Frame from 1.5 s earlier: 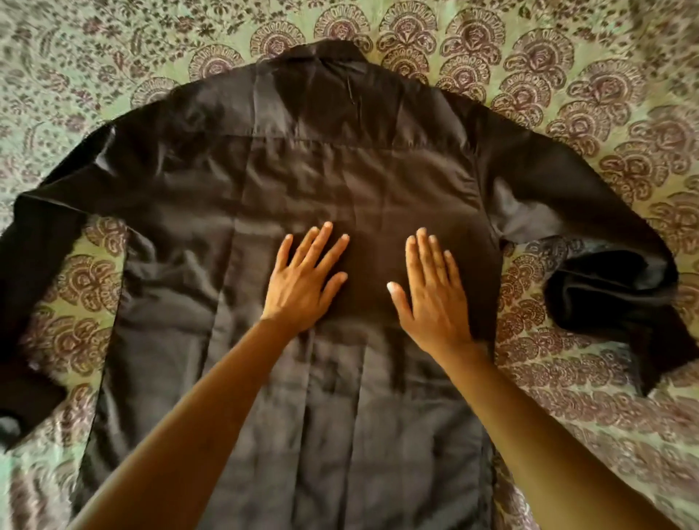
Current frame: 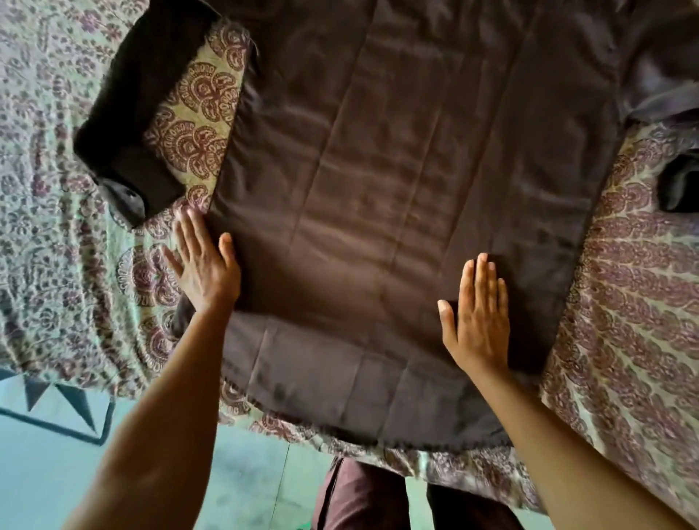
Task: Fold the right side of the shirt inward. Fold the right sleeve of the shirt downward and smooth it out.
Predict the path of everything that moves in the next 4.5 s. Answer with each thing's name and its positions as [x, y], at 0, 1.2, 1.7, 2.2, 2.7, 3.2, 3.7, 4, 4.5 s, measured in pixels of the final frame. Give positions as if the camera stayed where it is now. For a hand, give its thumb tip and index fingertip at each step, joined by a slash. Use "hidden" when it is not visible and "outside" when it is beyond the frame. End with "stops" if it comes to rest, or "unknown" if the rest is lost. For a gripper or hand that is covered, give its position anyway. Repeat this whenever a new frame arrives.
dark brown long-sleeved shirt: [404, 164] [404, 164] [404, 164] [407, 162] [498, 137] [519, 132] [482, 131] [424, 131] [424, 131]
left hand: [224, 236]/[191, 215] [520, 281]/[484, 229] outside [679, 100]/[668, 85] [656, 135]/[651, 119] outside outside outside [624, 43]/[632, 2]
right hand: [444, 295]/[473, 263] [615, 310]/[631, 287] outside outside outside outside outside outside [662, 67]/[678, 34]

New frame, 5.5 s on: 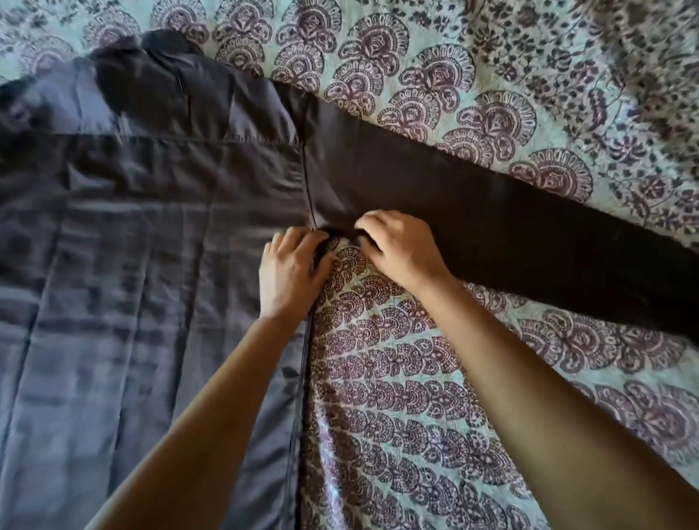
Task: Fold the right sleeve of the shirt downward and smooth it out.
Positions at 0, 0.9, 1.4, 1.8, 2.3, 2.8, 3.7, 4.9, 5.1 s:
dark brown long-sleeved shirt: [131, 295] [128, 290] [182, 336] stops
left hand: [329, 251]/[321, 238] [286, 186]/[301, 173] [328, 155]/[320, 121] [439, 188]/[420, 148] [442, 201]/[423, 163] [532, 225]/[517, 183] [508, 512]/[434, 362] unknown
right hand: [364, 237]/[360, 229] [369, 210]/[365, 197] [391, 207]/[417, 166] [483, 210]/[509, 183] [643, 266]/[669, 243] [649, 271]/[677, 251] outside unknown

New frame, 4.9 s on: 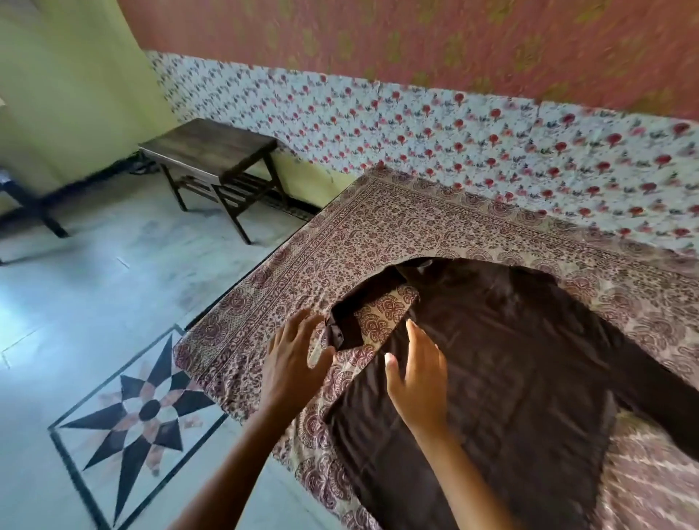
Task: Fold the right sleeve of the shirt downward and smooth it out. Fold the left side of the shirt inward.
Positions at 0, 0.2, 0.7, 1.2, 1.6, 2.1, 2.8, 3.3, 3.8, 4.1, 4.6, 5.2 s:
dark brown long-sleeved shirt: [497, 399] [497, 399] [497, 399] [497, 399] [493, 394] [442, 355] [458, 354] [502, 400] [502, 400] [497, 384] [472, 341] [472, 341]
left hand: [331, 347]/[323, 316] [325, 317]/[317, 294] [307, 284]/[307, 269] [323, 315]/[324, 316] [335, 309]/[333, 314] [283, 262]/[283, 259] [288, 245]/[288, 233] [333, 251]/[338, 243] [428, 263]/[434, 257] [451, 258]/[446, 257] [441, 275]/[447, 271] [411, 268]/[413, 256]
right hand: [391, 353]/[406, 324] [375, 322]/[390, 300] [337, 299]/[353, 290] [341, 333]/[354, 327] [339, 325]/[341, 332] [286, 270]/[285, 274] [336, 261]/[353, 257] [362, 254]/[371, 252] [436, 285]/[453, 284] [438, 288]/[453, 284] [442, 293]/[458, 290] [419, 281]/[434, 277]

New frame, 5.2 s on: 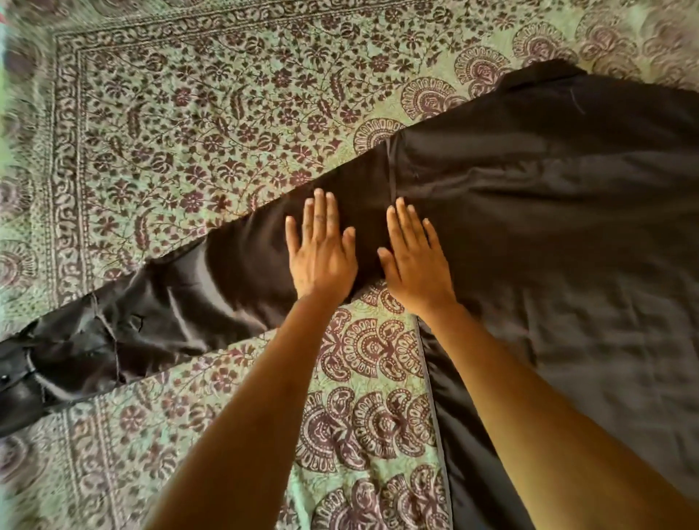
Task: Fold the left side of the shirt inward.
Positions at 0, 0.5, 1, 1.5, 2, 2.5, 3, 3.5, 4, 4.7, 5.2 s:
dark brown long-sleeved shirt: [584, 311] [584, 311] [584, 311] [584, 311] [584, 311] [584, 311] [584, 311] [584, 311] [584, 311] [553, 294] [573, 285]
left hand: [343, 227]/[322, 193] [256, 234]/[231, 205] [242, 272]/[225, 240] [169, 298]/[142, 266] [79, 324]/[32, 303] [32, 375]/[4, 344] [65, 373]/[21, 337] outside/[383, 373] outside/[673, 217] [471, 104]/[463, 93] [483, 110]/[479, 101]
right hand: [384, 247]/[396, 209] [380, 250]/[390, 212] [297, 259]/[307, 222] [211, 293]/[227, 248] [196, 306]/[208, 262] [193, 306]/[208, 263] [186, 325]/[212, 270] [649, 515]/[669, 402] outside [616, 91]/[611, 70] [602, 99]/[605, 74]

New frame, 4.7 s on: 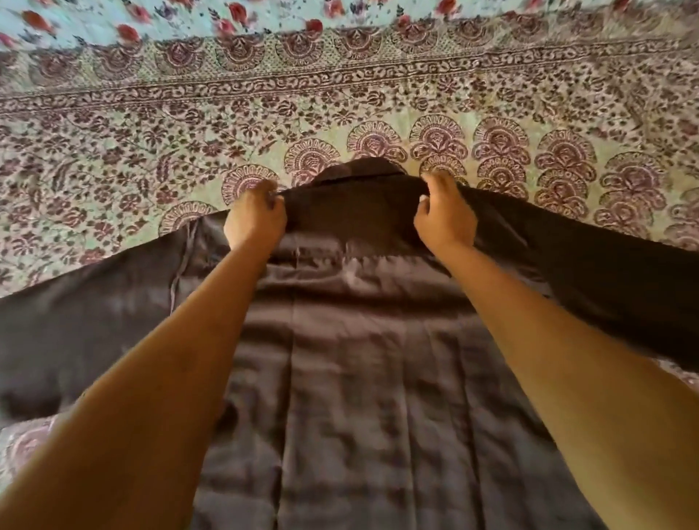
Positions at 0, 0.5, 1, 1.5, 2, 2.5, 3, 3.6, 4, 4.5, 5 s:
dark brown long-sleeved shirt: [360, 404] [362, 402] [363, 426] [363, 426] [366, 473] [374, 466] [435, 470] [433, 453] [440, 469] [408, 418] [404, 392]
left hand: [274, 196]/[275, 184] [276, 204]/[279, 194] [277, 245]/[272, 214] [130, 433]/[110, 398] outside outside outside outside outside outside outside
right hand: [425, 194]/[426, 172] [403, 201]/[409, 177] [355, 253]/[361, 218] [326, 340]/[342, 293] [142, 449]/[136, 401] [163, 413]/[174, 340] [287, 440]/[283, 363] [337, 462]/[316, 425] [305, 485]/[294, 448] [189, 419]/[187, 354] [181, 387]/[200, 355]

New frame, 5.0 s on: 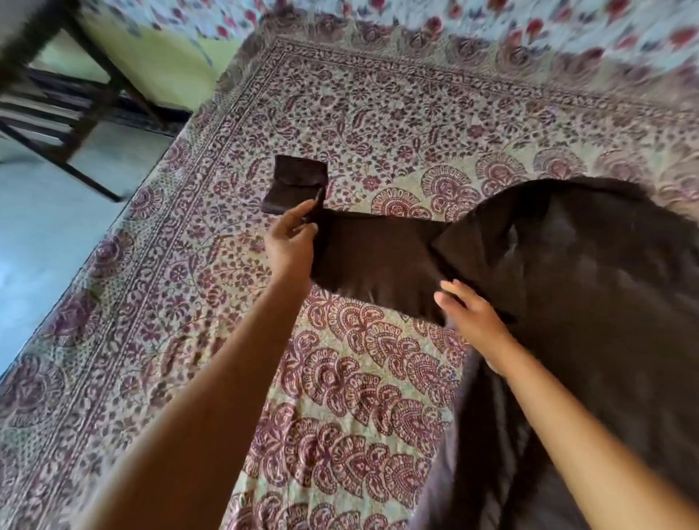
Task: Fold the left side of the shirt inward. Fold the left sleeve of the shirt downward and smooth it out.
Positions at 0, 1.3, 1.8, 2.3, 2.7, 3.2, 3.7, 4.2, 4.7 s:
dark brown long-sleeved shirt: [590, 382] [587, 422] [582, 401] [573, 400] [565, 399] [572, 419] stops
left hand: [315, 229]/[315, 202] [526, 298]/[534, 284] [526, 190]/[547, 176] [540, 184]/[530, 170] [547, 244]/[543, 213] [526, 365]/[542, 341] outside/[527, 509] outside outside/[453, 524]
right hand: [437, 292]/[441, 279] outside [595, 241]/[596, 227] [651, 248]/[662, 249] [656, 322]/[686, 306] [556, 284]/[545, 257] [527, 307]/[530, 272] [501, 406]/[507, 363] [481, 470]/[490, 422]

